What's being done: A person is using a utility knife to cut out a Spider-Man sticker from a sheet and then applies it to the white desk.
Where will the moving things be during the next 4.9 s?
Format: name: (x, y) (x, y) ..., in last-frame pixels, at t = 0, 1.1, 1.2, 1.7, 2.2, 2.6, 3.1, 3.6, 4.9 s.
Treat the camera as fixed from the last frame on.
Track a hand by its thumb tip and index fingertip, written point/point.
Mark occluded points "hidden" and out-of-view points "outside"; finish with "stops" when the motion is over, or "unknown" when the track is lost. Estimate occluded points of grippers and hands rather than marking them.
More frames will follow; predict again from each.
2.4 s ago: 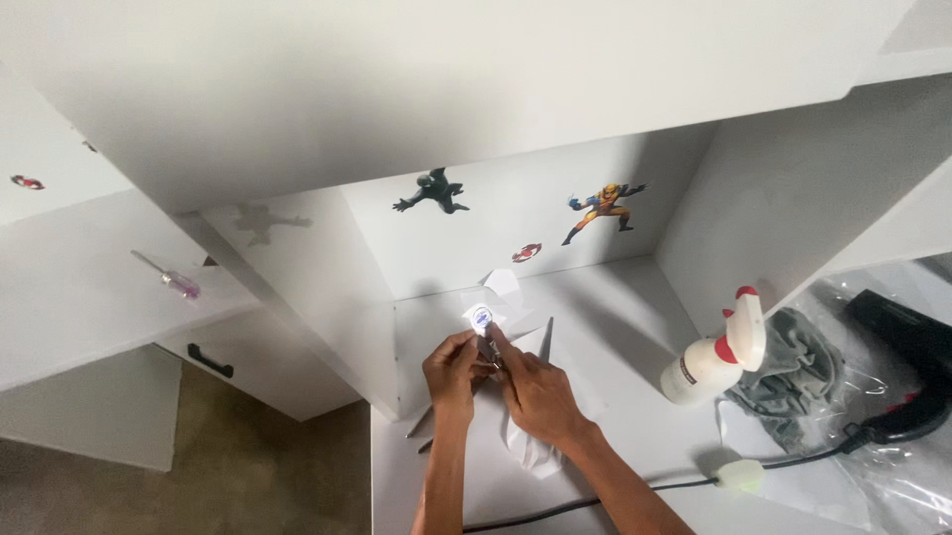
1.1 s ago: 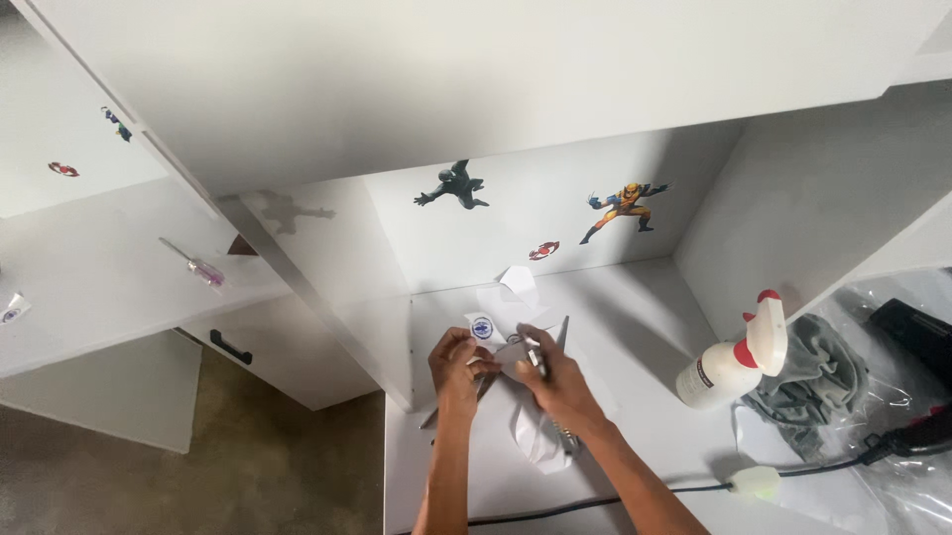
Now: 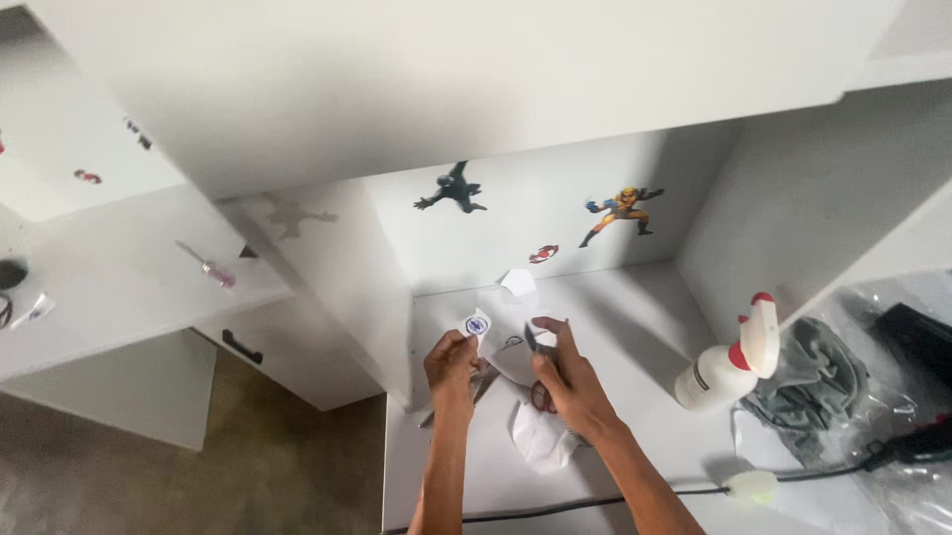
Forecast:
grey utility knife: (537, 351) (560, 378) (559, 380) (553, 379) stops
round blue and white logo sticker: (474, 325) (497, 331) stops
left hand: (476, 345)/(475, 351) (484, 355)/(487, 353) (486, 355)/(489, 354) (489, 357)/(490, 352) (493, 357)/(497, 353) stops
right hand: (538, 362)/(535, 334) (514, 380)/(505, 344) (515, 380)/(506, 344) (519, 381)/(507, 342) (525, 378)/(508, 341) (524, 379)/(508, 340) (527, 378)/(507, 342) stops

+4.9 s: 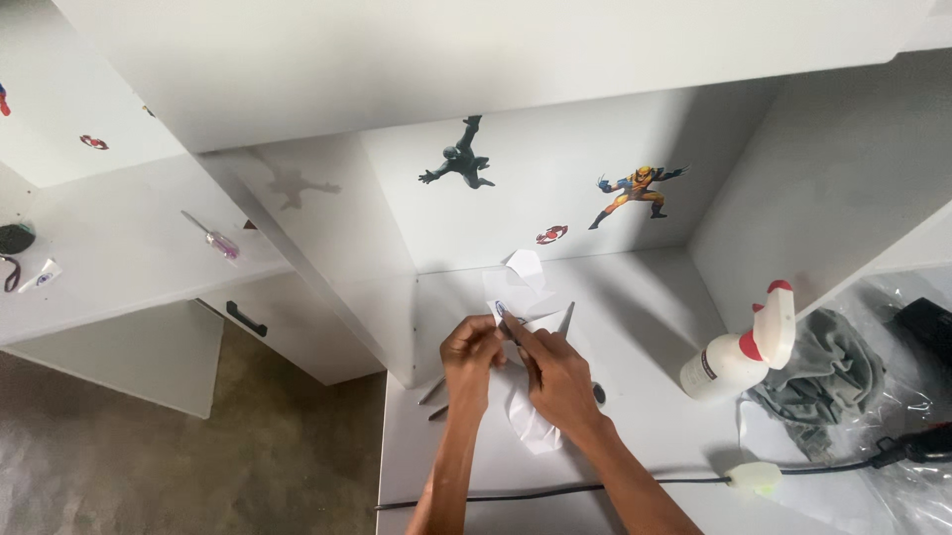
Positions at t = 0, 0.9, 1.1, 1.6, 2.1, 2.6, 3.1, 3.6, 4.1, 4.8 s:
grey utility knife: (550, 364) (537, 366) (536, 364) (553, 389) (558, 366) (559, 364) (593, 372) (609, 380) (624, 386) (624, 386)
round blue and white logo sticker: (498, 312) (492, 321) (497, 317) (492, 319) (487, 334) (490, 329) (479, 316) (510, 321) (535, 339) (530, 338)
left hand: (498, 336)/(504, 333) (488, 333)/(494, 335) (488, 335)/(493, 337) (487, 337)/(490, 338) (463, 322)/(479, 324) (482, 343)/(484, 322) (474, 333)/(471, 317) (504, 340)/(499, 327) (521, 349)/(519, 340) (519, 343)/(516, 344)
right hand: (524, 355)/(508, 328) (525, 357)/(505, 333) (527, 355)/(508, 333) (540, 339)/(524, 324) (530, 369)/(503, 350) (525, 370)/(498, 347) (550, 368)/(549, 319) (553, 350)/(545, 325) (540, 341)/(536, 351) (545, 333)/(532, 347)

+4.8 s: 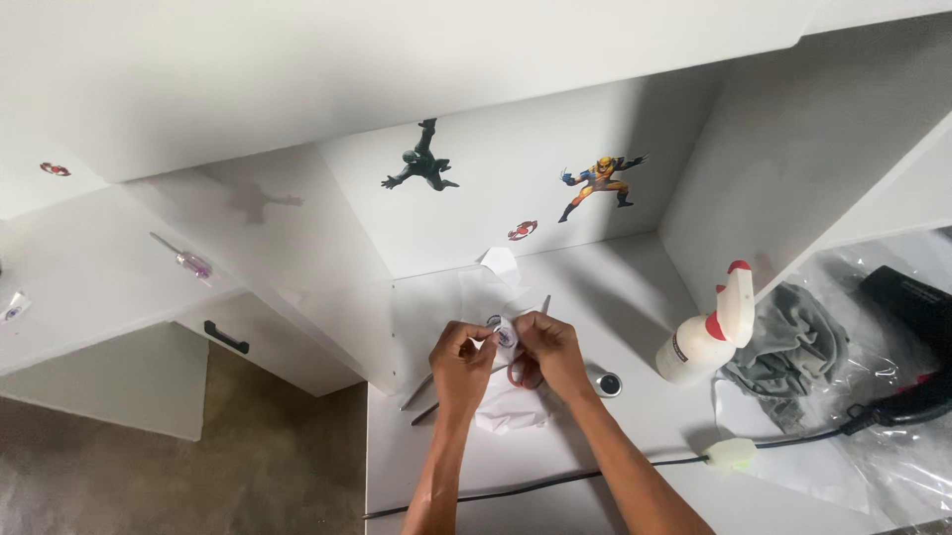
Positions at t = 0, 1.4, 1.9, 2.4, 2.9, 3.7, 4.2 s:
left hand: (494, 341)/(491, 343) (505, 354)/(502, 345) (504, 353)/(507, 350) (511, 353)/(507, 353) (508, 353)/(503, 356) (486, 342)/(481, 343) (505, 355)/(505, 341)
right hand: (518, 329)/(506, 344) (504, 355)/(504, 349) (505, 363)/(502, 353) (504, 368)/(493, 350) (504, 364)/(500, 349) (508, 345)/(505, 343) (505, 351)/(504, 347)

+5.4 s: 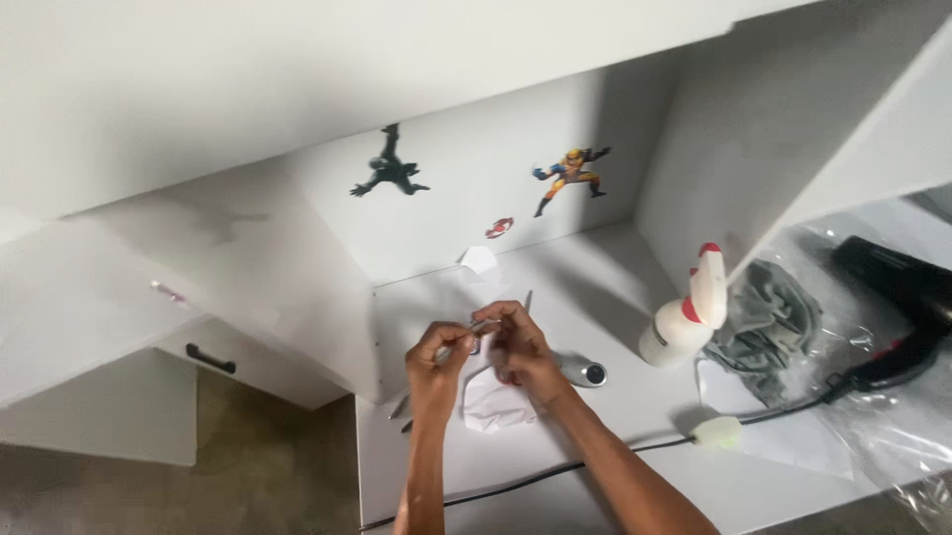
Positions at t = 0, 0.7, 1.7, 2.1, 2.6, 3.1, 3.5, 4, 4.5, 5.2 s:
round blue and white logo sticker: (474, 340) (475, 343) (473, 340) (473, 340) (475, 340) (476, 335) (458, 298) (436, 245) (437, 250) (429, 253)
left hand: (471, 342)/(474, 346) (467, 340)/(470, 346) (467, 339)/(469, 342) (468, 337)/(469, 342) (469, 338)/(472, 341) (463, 333)/(469, 327) (408, 322)/(408, 308) (411, 265)/(409, 258) (417, 271)/(415, 268) (422, 268)/(416, 270)
right hand: (494, 374)/(485, 323) (478, 354)/(482, 353) (473, 350)/(474, 342) (480, 350)/(483, 347) (483, 348)/(486, 353) (487, 341)/(488, 350) (474, 301)/(481, 307) (445, 248)/(446, 251) (445, 253)/(446, 254) (438, 255)/(439, 256)

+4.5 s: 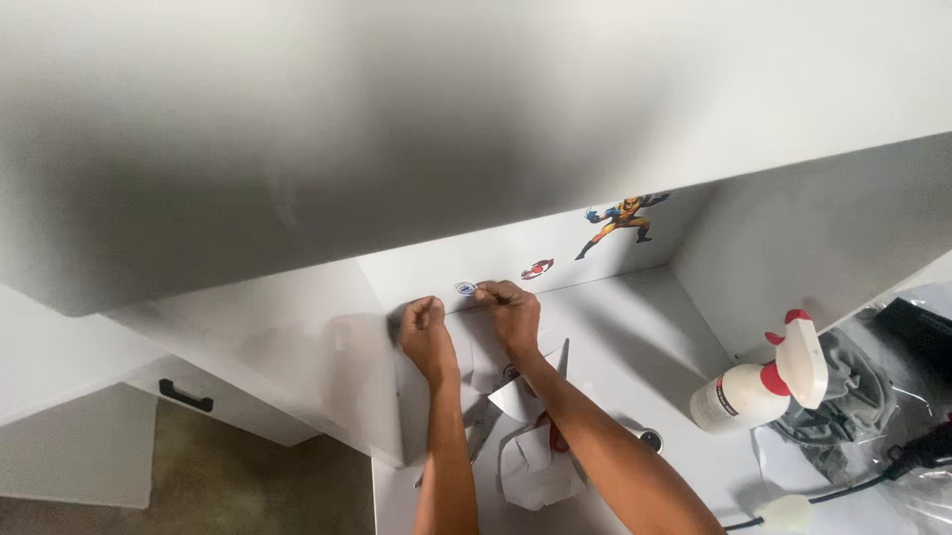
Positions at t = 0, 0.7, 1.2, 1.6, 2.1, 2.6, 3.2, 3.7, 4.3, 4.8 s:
round blue and white logo sticker: (464, 288) (453, 290) (446, 302) (446, 295) (446, 293) (450, 295) (448, 293) stops
left hand: (437, 308)/(435, 306) (443, 306)/(437, 307) (425, 319)/(417, 314) stops
right hand: (473, 292)/(474, 293) (465, 294)/(465, 294) (454, 304)/(454, 302) (453, 302)/(455, 299) (456, 302)/(456, 300) (454, 302)/(454, 302) (455, 302)/(455, 306) (453, 308)/(457, 309) (483, 315)/(483, 306) (556, 405)/(550, 411)

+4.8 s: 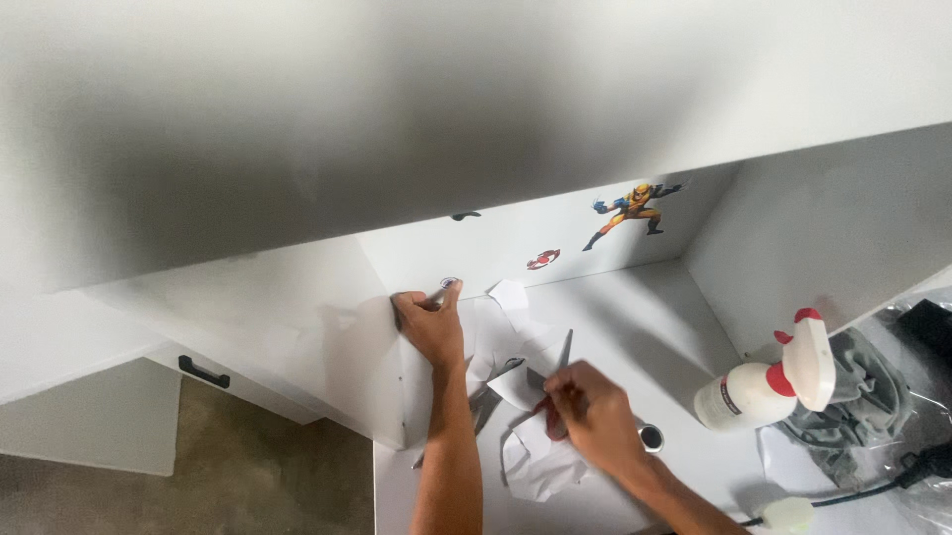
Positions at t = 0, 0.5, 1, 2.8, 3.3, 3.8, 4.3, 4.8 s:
left hand: (460, 292)/(424, 309) (453, 287)/(424, 307) (442, 290)/(426, 307) (462, 302)/(462, 298) (412, 311)/(449, 273) (470, 282)/(459, 281) (490, 313)/(433, 294) (513, 311)/(450, 280)
right hand: (558, 397)/(550, 403) (562, 430)/(552, 436) (563, 432)/(553, 440) (557, 433)/(543, 436) (552, 438)/(538, 438) (548, 444)/(535, 442) (551, 440)/(542, 443) (552, 442)/(543, 443)

